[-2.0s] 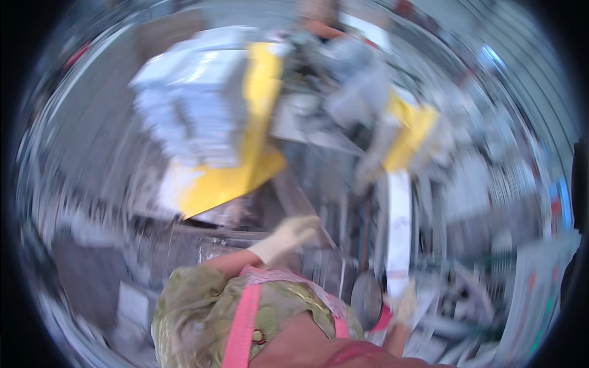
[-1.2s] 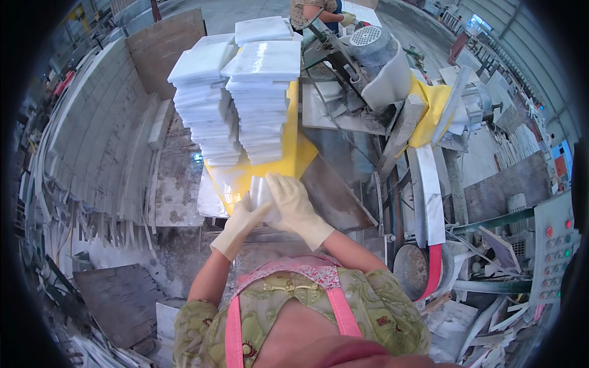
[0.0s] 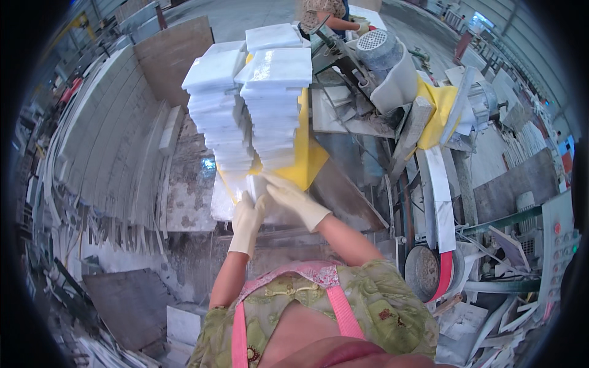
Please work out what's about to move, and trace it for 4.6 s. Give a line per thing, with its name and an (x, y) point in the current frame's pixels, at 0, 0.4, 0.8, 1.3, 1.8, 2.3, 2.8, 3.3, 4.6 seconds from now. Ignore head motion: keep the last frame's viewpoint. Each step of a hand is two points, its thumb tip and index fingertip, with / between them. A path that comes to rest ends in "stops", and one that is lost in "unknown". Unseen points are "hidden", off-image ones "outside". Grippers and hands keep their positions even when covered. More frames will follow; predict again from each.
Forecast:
bunch of white marble tiles: (257, 190) (308, 189) (327, 197) (262, 191) (263, 187) (261, 190) (259, 188) (264, 191) (270, 186)
white marble tile: hidden hidden hidden (444, 244) (443, 245) (441, 227) (445, 213) (292, 187) hidden
left hand: (263, 197)/(251, 196) (290, 187)/(297, 190) (307, 191)/(315, 196) (263, 188)/(256, 191) (266, 187)/(255, 188) (263, 188)/(256, 193) (262, 182)/(253, 180) (268, 186)/(256, 187) (283, 189)/(262, 191)
right hand: (266, 191)/(261, 175) (321, 202)/(319, 162) (345, 182)/(340, 168) (433, 250)/(448, 235) (438, 252)/(449, 238) (430, 241)/(443, 219) (440, 217)/(446, 210) (283, 187)/(285, 178) (292, 190)/(281, 176)

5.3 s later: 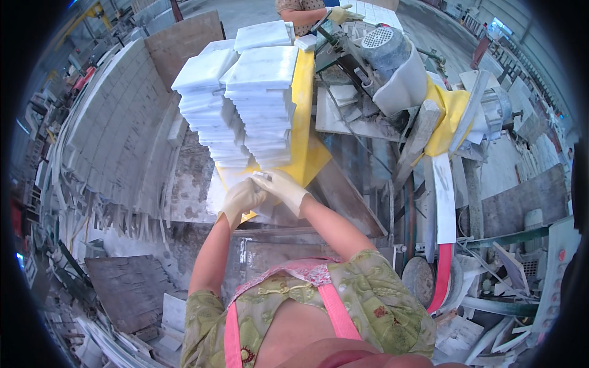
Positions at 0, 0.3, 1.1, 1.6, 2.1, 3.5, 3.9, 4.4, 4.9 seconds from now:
bunch of white marble tiles: (260, 187) (258, 186) (245, 193) (239, 190) (236, 188) (249, 193) (250, 183) (250, 189) (238, 189)
white marble tile: (446, 231) (446, 231) (454, 241) (458, 245) (461, 248) (375, 208) (265, 191) hidden hidden
left hand: (266, 192)/(252, 188) (267, 190)/(249, 187) (252, 185)/(235, 183) (244, 180)/(224, 177) (240, 178)/(222, 175) (254, 182)/(236, 184) (254, 174)/(240, 180) (253, 181)/(231, 172) (240, 181)/(218, 175)
right hand: (256, 177)/(255, 181) (257, 177)/(256, 180) (444, 251)/(445, 245) (433, 247)/(452, 231) (440, 256)/(455, 239) (356, 191)/(351, 192) (242, 202)/(261, 177) (444, 204)/(456, 200) (438, 215)/(448, 197)

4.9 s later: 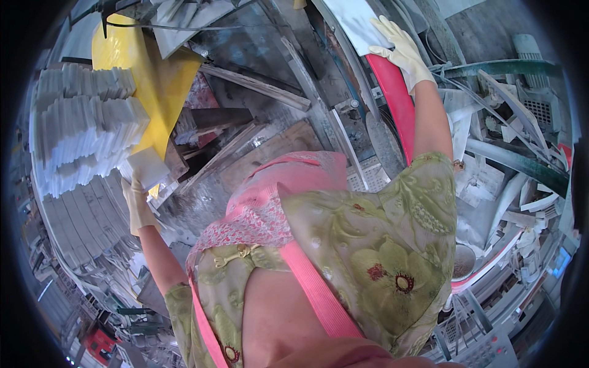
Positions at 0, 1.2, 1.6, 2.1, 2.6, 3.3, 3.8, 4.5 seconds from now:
bunch of white marble tiles: (146, 168) (150, 173) (151, 176) (149, 169) (148, 164) (144, 161) (149, 147) (153, 146)
white marble tile: (371, 40) (357, 19) outside (376, 52) (387, 77) (352, 52) hidden hidden
left hand: (136, 167)/(129, 170) (140, 171)/(134, 178) (141, 176)/(133, 181) (142, 169)/(136, 169) (137, 161)/(130, 162) (148, 155)/(137, 162) (153, 142)/(145, 148) (153, 134)/(147, 142)
right hand: (374, 50)/(378, 23) (335, 2)/outside outside (362, 30)/(363, 9) (384, 96)/(388, 63) (359, 51)/(360, 27) (252, 48)/(256, 38) (158, 160)/(152, 143)

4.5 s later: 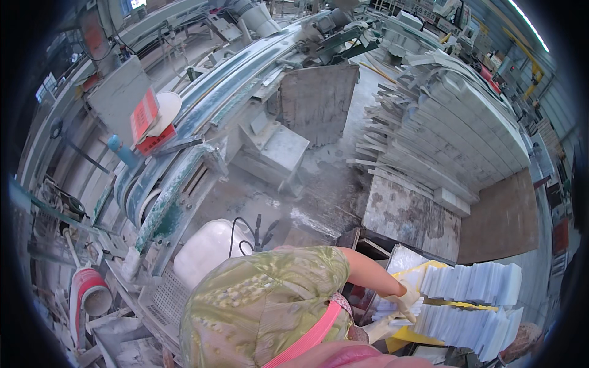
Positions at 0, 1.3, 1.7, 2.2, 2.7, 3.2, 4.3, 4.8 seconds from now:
white marble tile: hidden hidden hidden hidden hidden hidden (405, 312) outside
left hand: (403, 323)/(409, 299) (397, 321)/(408, 297) (395, 316)/(404, 286) (398, 313)/(409, 285) (397, 316)/(408, 287) (396, 317)/(408, 286) (401, 313)/(409, 292) (396, 314)/(405, 290)
right hand: (392, 306)/(403, 307) (371, 316)/(408, 318) (371, 309)/(409, 313) (368, 301)/(406, 311) (373, 297)/(410, 313) (367, 307)/(409, 310) (380, 309)/(424, 316) outside

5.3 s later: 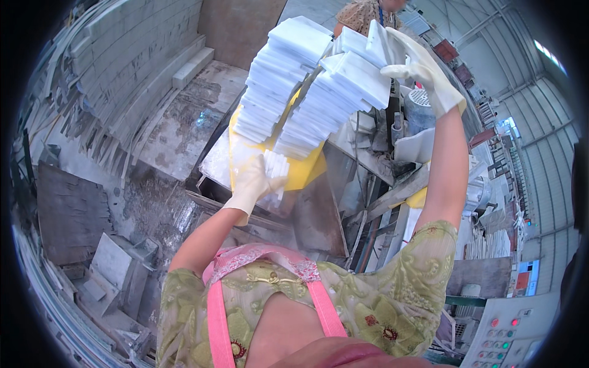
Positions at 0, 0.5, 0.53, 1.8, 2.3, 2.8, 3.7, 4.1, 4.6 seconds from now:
bunch of white marble tiles: (274, 175) (275, 174) (275, 174) (250, 165) (263, 174) (263, 172) (269, 178) (265, 177) (260, 173)
white marble tile: (378, 45) (357, 44) (357, 44) hidden hidden hidden hidden hidden hidden
left hand: (284, 181)/(259, 160) (286, 184)/(257, 158) (286, 184)/(257, 158) (257, 157)/(243, 143) (269, 171)/(255, 152) (276, 173)/(248, 154) (278, 179)/(253, 153) (276, 174)/(251, 156) (281, 186)/(242, 160)
right hand: (383, 73)/(388, 29) (371, 62)/(362, 30) (371, 62)/(361, 31) (388, 269)/(407, 262) (390, 278)/(404, 263) (403, 262)/(406, 261) (268, 204)/(288, 178) (266, 199)/(290, 174) (265, 203)/(273, 192)

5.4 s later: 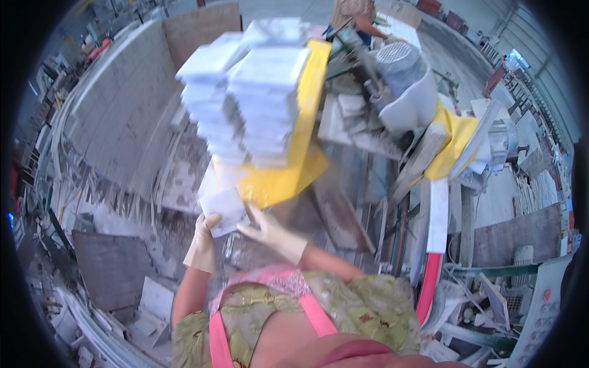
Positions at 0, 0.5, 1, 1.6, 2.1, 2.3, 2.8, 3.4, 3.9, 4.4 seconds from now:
bunch of white marble tiles: (224, 211) (152, 239) (136, 198) (124, 154) (64, 131) (67, 128) (70, 123) stops
left hand: (219, 218)/(222, 203) (144, 244)/(150, 233) (129, 199)/(135, 193) (112, 155)/(123, 150) (60, 133)/(67, 132) (62, 130)/(70, 136) (64, 124)/(69, 129) (66, 123)/(67, 136) (67, 131)/(71, 137) (70, 131)/(73, 137)
right hand: (239, 229)/(245, 203) (150, 234)/(154, 229) (137, 194)/(140, 192) (125, 151)/(133, 148) (97, 120)/(101, 123) (111, 122)/(112, 126) (130, 123)/(129, 127) (123, 123)/(127, 122) (67, 131)/(69, 116) (70, 127)/(71, 111)

